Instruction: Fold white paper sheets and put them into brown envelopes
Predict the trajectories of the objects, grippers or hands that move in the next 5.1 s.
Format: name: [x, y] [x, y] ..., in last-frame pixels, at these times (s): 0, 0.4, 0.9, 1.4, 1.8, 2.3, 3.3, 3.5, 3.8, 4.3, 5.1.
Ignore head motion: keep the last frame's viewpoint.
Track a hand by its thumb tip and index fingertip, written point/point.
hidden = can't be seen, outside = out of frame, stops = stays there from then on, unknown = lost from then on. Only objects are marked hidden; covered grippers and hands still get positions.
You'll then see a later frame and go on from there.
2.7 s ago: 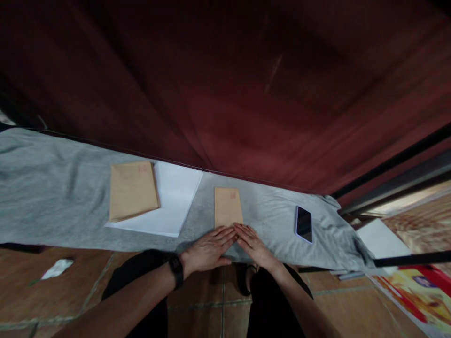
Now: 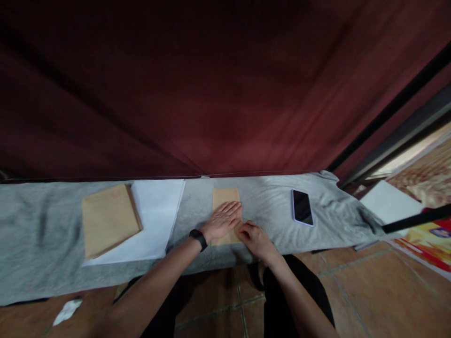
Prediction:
brown paper envelope: [227, 214] [227, 214] [227, 214] [226, 214] [224, 215] [221, 215] [220, 216] [220, 218] [223, 216] [225, 213] [268, 202]
left hand: [239, 221]/[243, 209] [236, 246]/[243, 229] [236, 268]/[240, 243] [235, 271]/[243, 244] [235, 273]/[242, 244] [236, 280]/[242, 247] [228, 282]/[240, 256] [222, 270]/[234, 262] [214, 240]/[221, 238] [214, 231]/[219, 228] [215, 235]/[222, 231]
right hand: [241, 233]/[238, 238] [246, 231]/[241, 235] [230, 233]/[223, 225] [228, 207]/[226, 196] [227, 209]/[224, 197] [225, 235]/[218, 224] [224, 234]/[219, 222] [229, 257]/[224, 240] [244, 244]/[241, 236] [242, 231]/[246, 233] [286, 220]/[285, 218]

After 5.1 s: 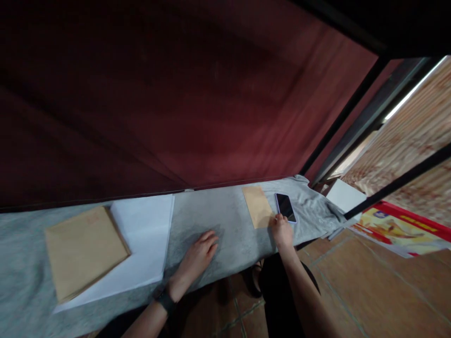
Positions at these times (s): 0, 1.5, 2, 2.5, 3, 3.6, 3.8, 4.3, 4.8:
brown paper envelope: [85, 251] [80, 250] [79, 229] [197, 225] [206, 228] stops
left hand: [214, 246]/[220, 241] [100, 257]/[51, 256] [94, 237]/[88, 237] [206, 231]/[202, 225] [232, 259]/[225, 270] [227, 253]/[222, 221] [226, 252]/[222, 220] [224, 250]/[219, 216] [226, 246]/[219, 215]
right hand: [276, 221]/[274, 219] [241, 232]/[238, 231] [239, 233]/[236, 231] [227, 233]/[226, 231] [234, 229]/[234, 231] [234, 228]/[234, 228] [234, 224]/[233, 225] [234, 223]/[230, 224] [238, 222]/[234, 222]

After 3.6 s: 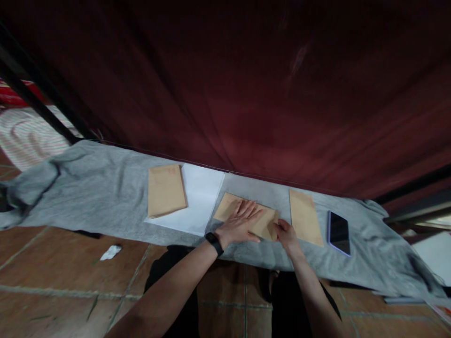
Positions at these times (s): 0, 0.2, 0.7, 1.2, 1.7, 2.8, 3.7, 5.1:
brown paper envelope: [246, 216] [246, 214] [243, 212] [246, 211] [245, 210] [248, 210] [248, 211] [161, 188]
left hand: [259, 243]/[263, 212] [258, 242]/[263, 211] [257, 239]/[260, 206] [258, 236]/[260, 205] [258, 236]/[261, 205] [254, 238]/[260, 205] [252, 236]/[259, 205] [167, 200]/[174, 175]
right hand: [273, 224]/[271, 224] [273, 220]/[270, 221] [272, 219]/[267, 218] [276, 220]/[272, 218] [272, 218]/[269, 223] [269, 215]/[270, 217] [271, 210]/[269, 209] [262, 213]/[260, 214]

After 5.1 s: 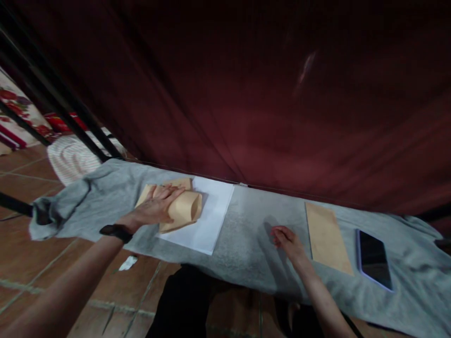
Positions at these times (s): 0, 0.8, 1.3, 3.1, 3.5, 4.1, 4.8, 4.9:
white paper sheet: [204, 215] [199, 215] [200, 214] [268, 212] [273, 214] [260, 233] [258, 235] [257, 236]
left hand: [177, 215]/[184, 189] [193, 232]/[191, 208] [192, 232]/[190, 210] [246, 200]/[240, 199] [240, 211]/[239, 213] [232, 236]/[247, 234] [260, 271]/[266, 247] [260, 279]/[266, 250]
right hand: [274, 231]/[272, 231] [225, 214]/[220, 214] [219, 215]/[220, 209] [293, 216]/[291, 213] [303, 228]/[303, 226] [292, 276]/[271, 253] [299, 277]/[270, 260] [296, 275]/[271, 261]

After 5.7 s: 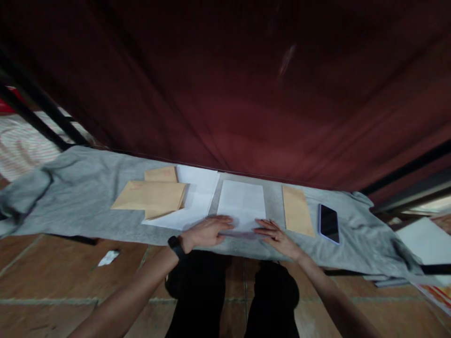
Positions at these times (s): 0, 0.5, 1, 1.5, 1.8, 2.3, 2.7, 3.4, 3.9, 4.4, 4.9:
white paper sheet: [241, 215] [241, 215] [241, 215] [243, 225] [244, 226] [243, 225] [241, 226] [244, 225] [246, 220] stops
left hand: [223, 240]/[235, 230] [212, 231]/[226, 228] [207, 235]/[226, 228] [207, 250]/[229, 243] [209, 247]/[232, 241] [263, 226]/[267, 216] [244, 201]/[244, 191] [248, 272]/[259, 249] [231, 251]/[248, 237] [261, 252]/[261, 232] [220, 250]/[234, 239]
right hand: [261, 239]/[254, 232] [260, 241]/[255, 234] [261, 241]/[256, 236] [272, 258]/[259, 248] [268, 263]/[258, 242] [261, 269]/[256, 240] [261, 268]/[256, 239] [259, 267]/[257, 239] [278, 247]/[263, 235] [272, 255]/[262, 236] [272, 252]/[263, 239]

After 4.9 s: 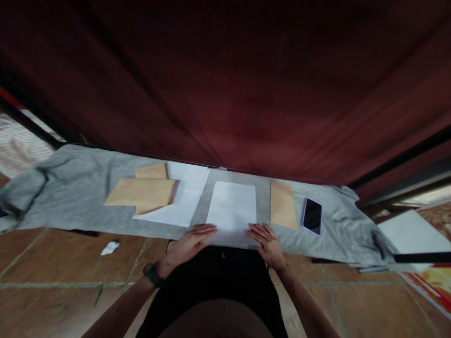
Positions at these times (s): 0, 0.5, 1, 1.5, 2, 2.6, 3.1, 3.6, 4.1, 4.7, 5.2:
white paper sheet: [233, 214] [234, 218] [235, 208] [233, 203] stops
left hand: [205, 242]/[218, 233] [208, 236]/[212, 237] [214, 212]/[212, 219] [214, 204]/[212, 209] [215, 200]/[212, 202] [216, 201]/[212, 201] [215, 200]/[211, 202] [234, 203]/[235, 193] [231, 204]/[233, 194] [229, 199]/[223, 189] [239, 205]/[238, 194]
right hand: [254, 243]/[246, 232] [257, 242]/[251, 238] [256, 215]/[255, 222] [254, 207]/[256, 213] [255, 204]/[257, 206] [239, 207]/[242, 196] [238, 209]/[240, 199] [239, 209]/[240, 199] [231, 200]/[232, 191] [244, 202]/[248, 193] [244, 202]/[248, 192]

